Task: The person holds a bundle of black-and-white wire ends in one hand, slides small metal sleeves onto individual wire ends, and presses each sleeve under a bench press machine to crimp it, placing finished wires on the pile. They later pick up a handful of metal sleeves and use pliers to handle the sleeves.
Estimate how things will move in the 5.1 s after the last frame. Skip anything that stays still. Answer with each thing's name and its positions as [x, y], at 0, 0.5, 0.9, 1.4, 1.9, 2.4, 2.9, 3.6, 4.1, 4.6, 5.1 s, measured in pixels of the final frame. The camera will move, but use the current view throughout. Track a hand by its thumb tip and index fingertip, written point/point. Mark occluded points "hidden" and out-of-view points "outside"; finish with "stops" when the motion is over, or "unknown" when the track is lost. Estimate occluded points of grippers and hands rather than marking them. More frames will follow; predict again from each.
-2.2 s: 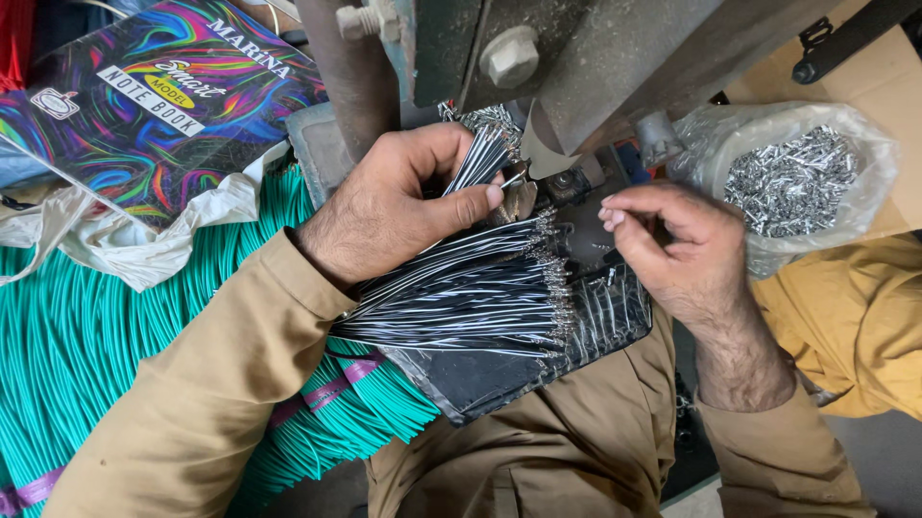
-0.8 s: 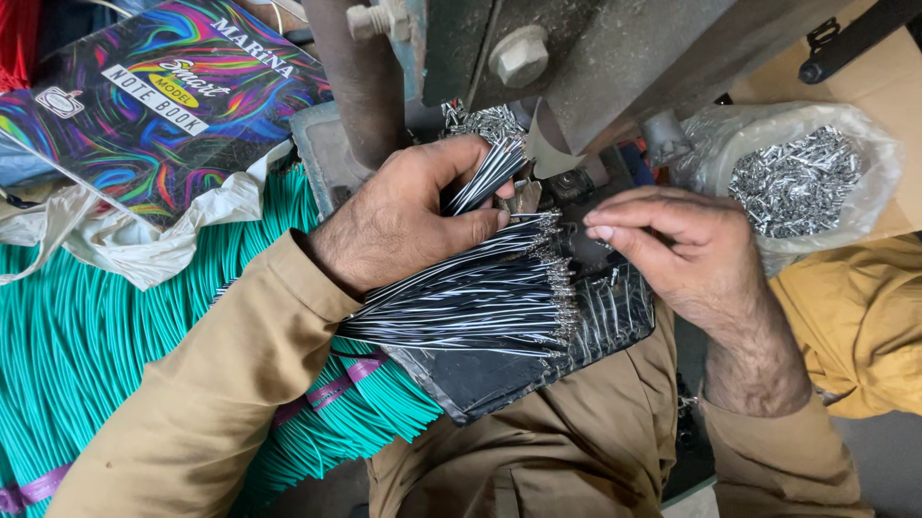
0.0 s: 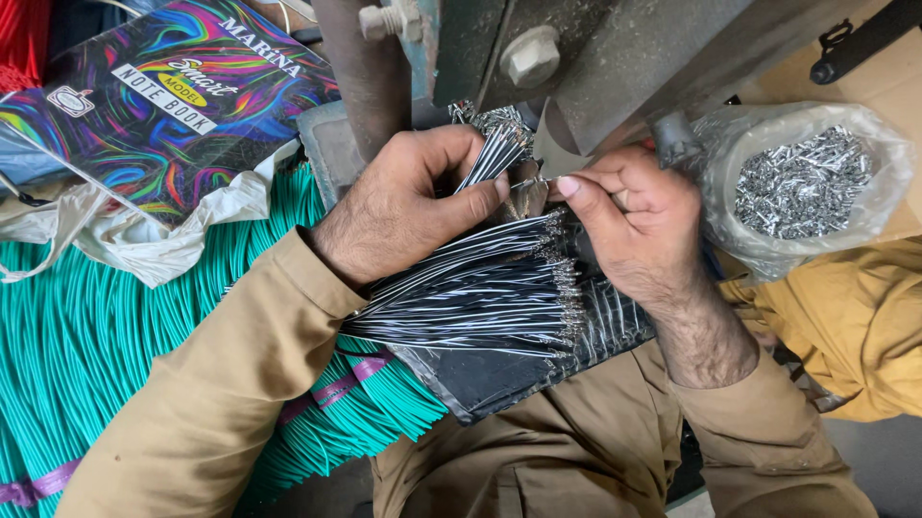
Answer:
small bundle of black-and-white wires: [491, 158] [493, 160] [488, 156] [514, 217] [523, 275] [495, 192] [481, 174] [484, 169] [475, 165] stops
large pile of crimped black-and-white wires: [470, 295] [470, 295] [470, 295] [475, 296] [470, 339] [470, 320] stops
small metal sleeve: hidden hidden hidden hidden hidden hidden [557, 183] [532, 182] [527, 182] hidden hidden
left hand: [502, 192]/[486, 200] [506, 190]/[492, 197] [503, 188]/[489, 197] [509, 240]/[492, 231] [514, 300]/[505, 284] [518, 229]/[525, 216] [510, 205]/[506, 191] [513, 195]/[507, 196] [501, 190]/[494, 193] [504, 203]/[504, 200] [507, 201]/[502, 193]
right hand: [574, 184]/[576, 174] [552, 181]/[549, 168] [546, 182]/[548, 171] [625, 278]/[629, 254] [621, 276]/[627, 259] [623, 234]/[631, 221] [583, 190]/[578, 182] [554, 186]/[551, 164] [548, 186]/[546, 178] [611, 286]/[607, 267] [607, 200]/[603, 193]

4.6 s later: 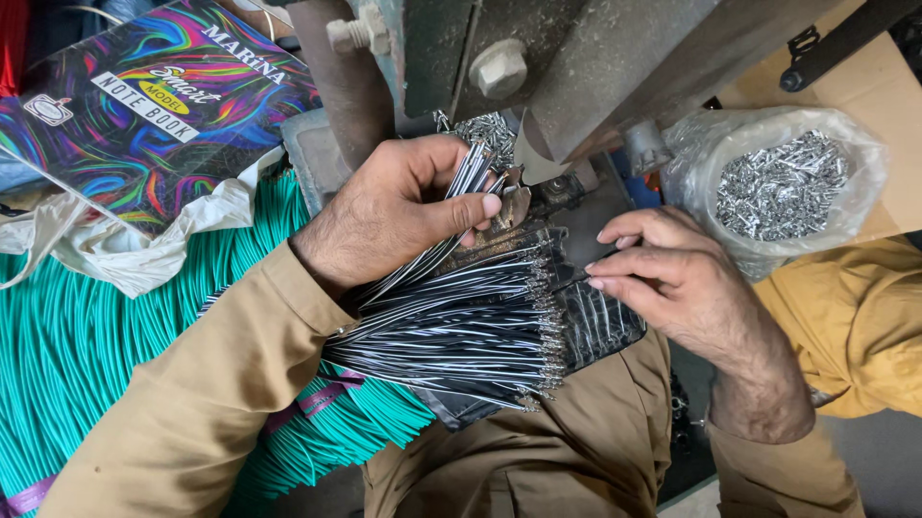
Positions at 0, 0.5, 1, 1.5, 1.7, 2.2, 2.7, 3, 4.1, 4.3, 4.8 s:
small metal sleeve: hidden [577, 208] [519, 187] [513, 186] [528, 215] hidden hidden hidden hidden hidden hidden
handful of metal sleeves: hidden hidden hidden hidden hidden hidden [775, 171] [694, 221] [584, 255] stops
left hand: [490, 208]/[490, 205] [493, 205]/[487, 198] [493, 196]/[485, 203] [488, 193]/[478, 196] [494, 216]/[487, 196] [476, 193]/[495, 181] [470, 188]/[496, 181] [468, 194]/[490, 181] [485, 212]/[483, 206] [487, 202]/[489, 205] [494, 215]/[487, 216]
right hand: [598, 289]/[593, 270] [593, 204]/[588, 196] [541, 188]/[536, 176] [530, 187]/[529, 180] [555, 220]/[550, 205] [726, 205]/[729, 163] [787, 172]/[779, 162] [703, 226]/[692, 212] [607, 238]/[609, 226] [613, 237]/[613, 226] [600, 225]/[596, 211]

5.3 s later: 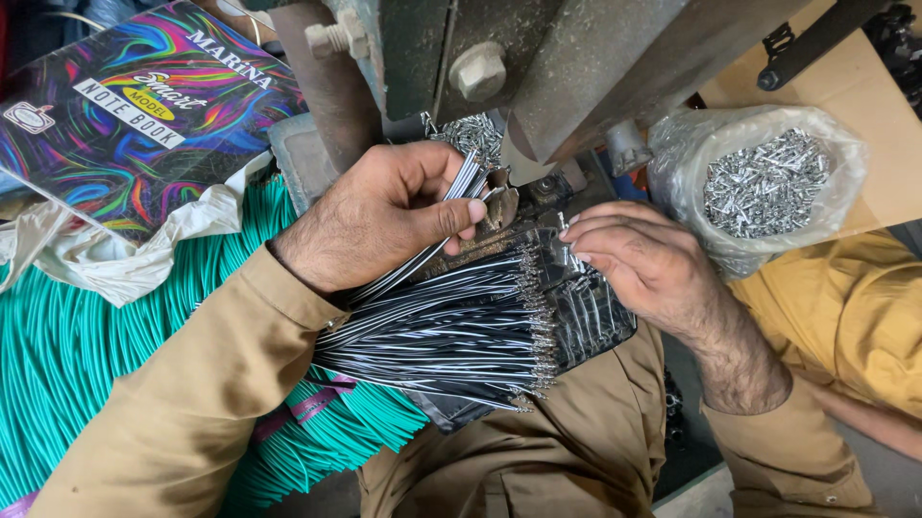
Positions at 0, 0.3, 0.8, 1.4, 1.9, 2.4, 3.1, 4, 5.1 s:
small metal sleeve: hidden hidden hidden hidden hidden [562, 195] [509, 188] hidden hidden
small metal sleeve: hidden hidden hidden hidden hidden hidden hidden [569, 240] [509, 189]
right hand: [585, 255]/[581, 245] [622, 198]/[623, 193] [543, 182]/[540, 178] [526, 189]/[529, 179] [575, 227]/[580, 202] [575, 192]/[571, 181] [531, 188]/[529, 178] [585, 247]/[582, 235] [527, 192]/[531, 187]

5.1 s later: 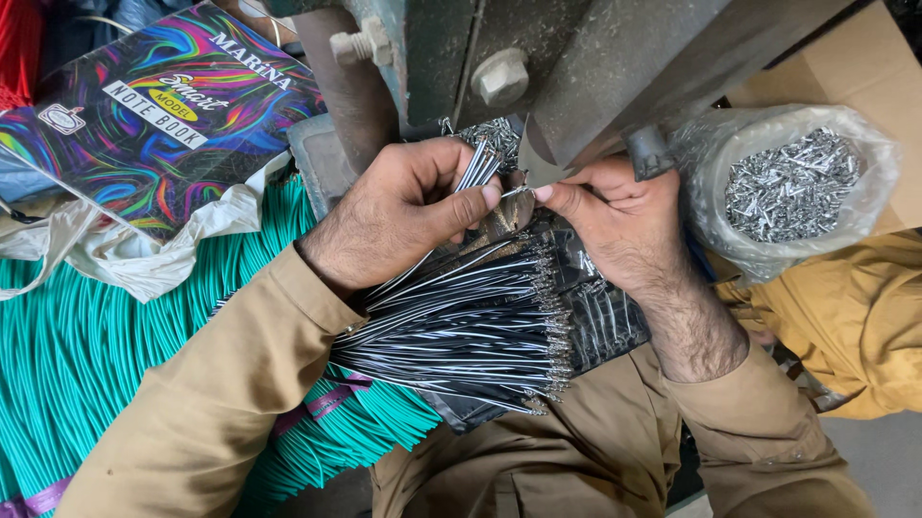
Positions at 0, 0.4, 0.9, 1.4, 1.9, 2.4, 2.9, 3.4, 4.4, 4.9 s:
small metal sleeve: [524, 189] [535, 211] hidden hidden hidden hidden hidden hidden hidden hidden
small metal sleeve: hidden hidden [591, 230] [588, 192] [525, 188] [547, 213] hidden hidden hidden hidden
left hand: [497, 198]/[488, 206] [500, 216]/[494, 202] [495, 205]/[483, 206] [499, 205]/[486, 211] [495, 201]/[483, 212] [500, 225]/[492, 214] [497, 213]/[486, 210] [496, 193]/[485, 205] [495, 201]/[487, 197] [495, 207]/[490, 197]
right hand: [543, 192]/[546, 187] [559, 218]/[552, 201] [608, 242]/[611, 229] [600, 198]/[598, 190] [548, 192]/[546, 182] [584, 215]/[578, 201] [606, 203]/[592, 189] [552, 186]/[549, 177] [605, 252]/[602, 236] [557, 189]/[563, 184]

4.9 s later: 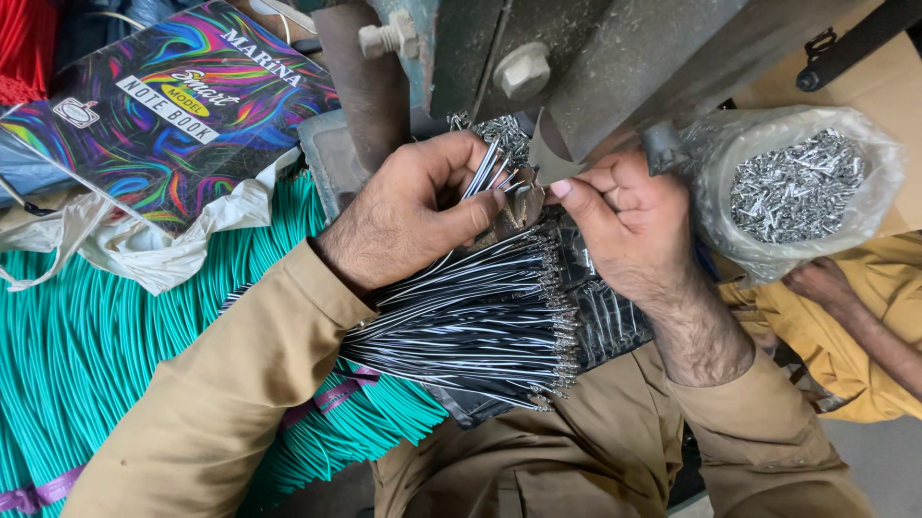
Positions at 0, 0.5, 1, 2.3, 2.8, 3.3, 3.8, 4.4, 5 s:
small metal sleeve: hidden hidden hidden [529, 185] [551, 215] hidden hidden hidden hidden
small metal sleeve: hidden hidden hidden hidden hidden [581, 240] [548, 187] [532, 186] hidden
left hand: [501, 205]/[497, 195] [501, 197]/[488, 205] [509, 225]/[508, 201] [502, 198]/[493, 198] [505, 228]/[495, 208] [503, 198]/[500, 200] [498, 197]/[498, 196] [504, 191]/[492, 202] [496, 205]/[493, 196]
right hand: [563, 188]/[569, 183] [543, 193]/[553, 186] [609, 274]/[606, 248] [551, 186]/[546, 169] [578, 222]/[571, 207] [595, 246]/[592, 228] [568, 190]/[567, 184] [550, 184]/[547, 171] [616, 254]/[616, 240]

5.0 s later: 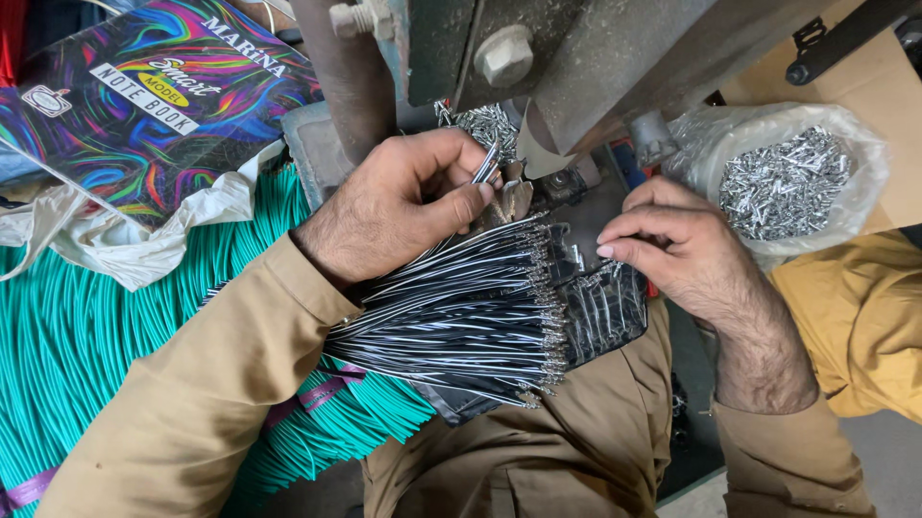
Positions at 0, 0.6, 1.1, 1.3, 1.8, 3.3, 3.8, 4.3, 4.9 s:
small metal sleeve: hidden hidden [578, 187] [537, 181] [520, 181] hidden hidden hidden hidden
small metal sleeve: hidden hidden hidden hidden hidden [571, 180] [521, 180] [517, 180] hidden
right hand: [606, 251]/[606, 237] [612, 247]/[619, 231] [592, 189]/[588, 183] [559, 180]/[561, 175] [540, 182]/[538, 173] [591, 186]/[580, 176] [541, 186]/[540, 176] [541, 189]/[538, 177] [574, 257]/[584, 239]

